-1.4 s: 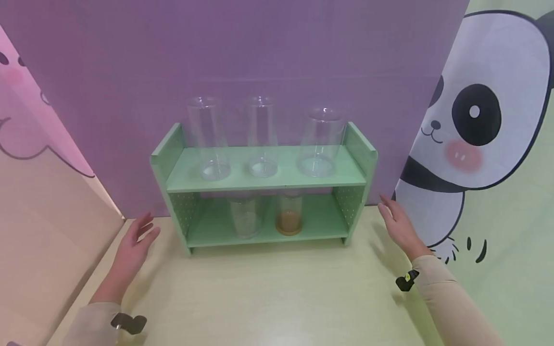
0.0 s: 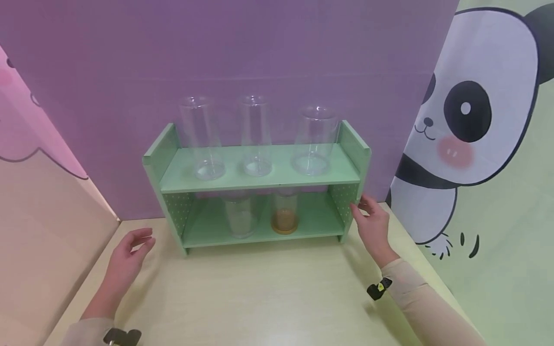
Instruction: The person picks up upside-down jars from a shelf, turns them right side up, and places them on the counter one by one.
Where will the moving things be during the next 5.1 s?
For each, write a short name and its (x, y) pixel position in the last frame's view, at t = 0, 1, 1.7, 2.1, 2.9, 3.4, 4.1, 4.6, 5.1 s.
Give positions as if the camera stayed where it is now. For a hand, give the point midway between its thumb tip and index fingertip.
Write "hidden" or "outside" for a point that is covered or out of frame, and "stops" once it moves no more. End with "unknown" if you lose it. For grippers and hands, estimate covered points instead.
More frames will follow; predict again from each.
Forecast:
clear jar with translucent lid: (240, 212) (240, 212) (240, 212) (238, 210) (240, 217) (241, 224) (251, 242) (259, 246) (268, 251)
left hand: (149, 233) (207, 232) (225, 218) (229, 215) (231, 220) (232, 231) (241, 250) (247, 252) (255, 256)
right hand: (344, 198) (343, 202) (343, 202) (343, 201) (343, 202) (343, 202) (346, 210) (300, 223) (269, 232)

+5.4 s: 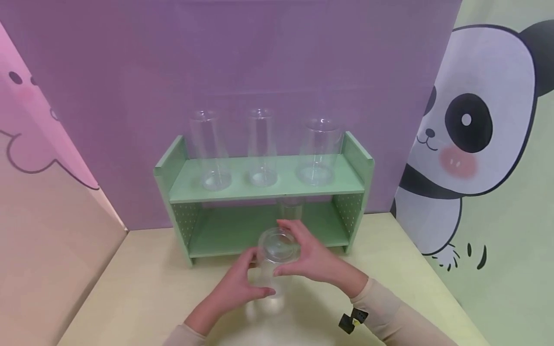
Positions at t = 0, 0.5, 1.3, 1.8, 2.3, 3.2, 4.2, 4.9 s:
clear jar with translucent lid: (276, 262) (277, 261) (272, 258) (275, 250) (271, 247) (271, 258) (267, 264) (264, 266)
left hand: (264, 266) (265, 268) (248, 262) (242, 252) (242, 242) (254, 237) (254, 240) (253, 242)
right hand: (267, 244) (267, 242) (286, 243) (290, 245) (285, 252) (274, 266) (307, 233) (354, 192)

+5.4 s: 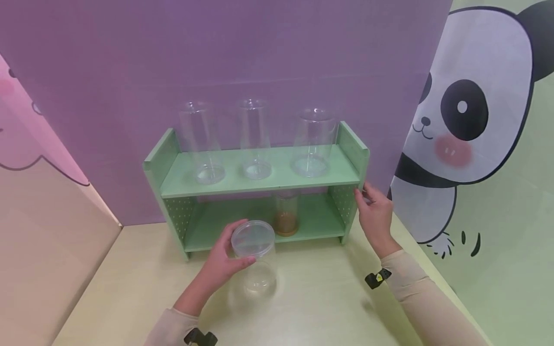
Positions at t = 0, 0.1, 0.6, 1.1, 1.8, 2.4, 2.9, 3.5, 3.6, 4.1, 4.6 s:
clear jar with translucent lid: (256, 259) (254, 259) (224, 256) (210, 257) (205, 261) stops
left hand: (244, 237) (241, 237) (212, 235) (197, 238) (193, 243) (192, 244) (184, 240) (156, 220) (156, 216) (162, 202) (163, 202)

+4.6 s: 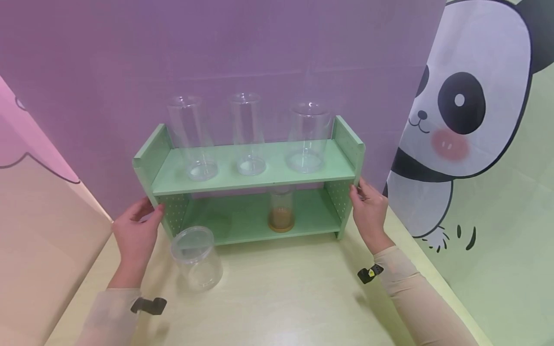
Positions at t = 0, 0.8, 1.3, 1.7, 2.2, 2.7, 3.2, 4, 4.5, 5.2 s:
clear jar with orange-brown lid: (281, 210) (281, 210) (281, 210) (281, 210) (283, 209) (282, 209) (285, 210) (284, 225) (284, 230) (272, 244)
left hand: (156, 200) (157, 201) (156, 201) (156, 201) (157, 201) (157, 201) (157, 202) (157, 200) (143, 202) (254, 224)
right hand: (344, 179) (345, 196) (297, 213) (286, 213) (278, 209) (274, 208) (277, 210) (279, 229) (279, 235) (267, 246)

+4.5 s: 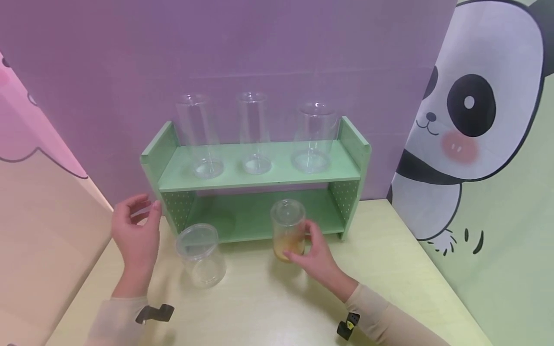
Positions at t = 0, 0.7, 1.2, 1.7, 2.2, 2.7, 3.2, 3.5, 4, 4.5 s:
clear jar with orange-brown lid: (288, 230) (276, 243) (274, 243) (265, 236) (273, 240) (275, 239) (279, 243) (277, 247) stops
left hand: (149, 199) (259, 223) (267, 221) (246, 217) (239, 234) (243, 246) (259, 258) (266, 263) (260, 254) (164, 198)
right hand: (283, 234) (271, 246) (267, 248) (273, 244) (283, 238) (291, 228) (281, 219) (272, 225) (269, 229) (269, 229)

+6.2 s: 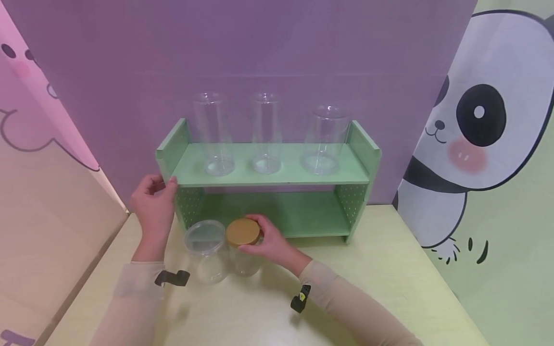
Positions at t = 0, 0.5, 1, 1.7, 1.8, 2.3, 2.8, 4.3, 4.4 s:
wide clear plastic jar: (325, 140) (325, 140) (325, 140) (325, 140) (325, 140) (325, 140) (325, 140) (324, 154) (324, 157)
right hand: (236, 230) (234, 231) (240, 229) (301, 186) (310, 177) (322, 158) (319, 151) (319, 163) (319, 167)

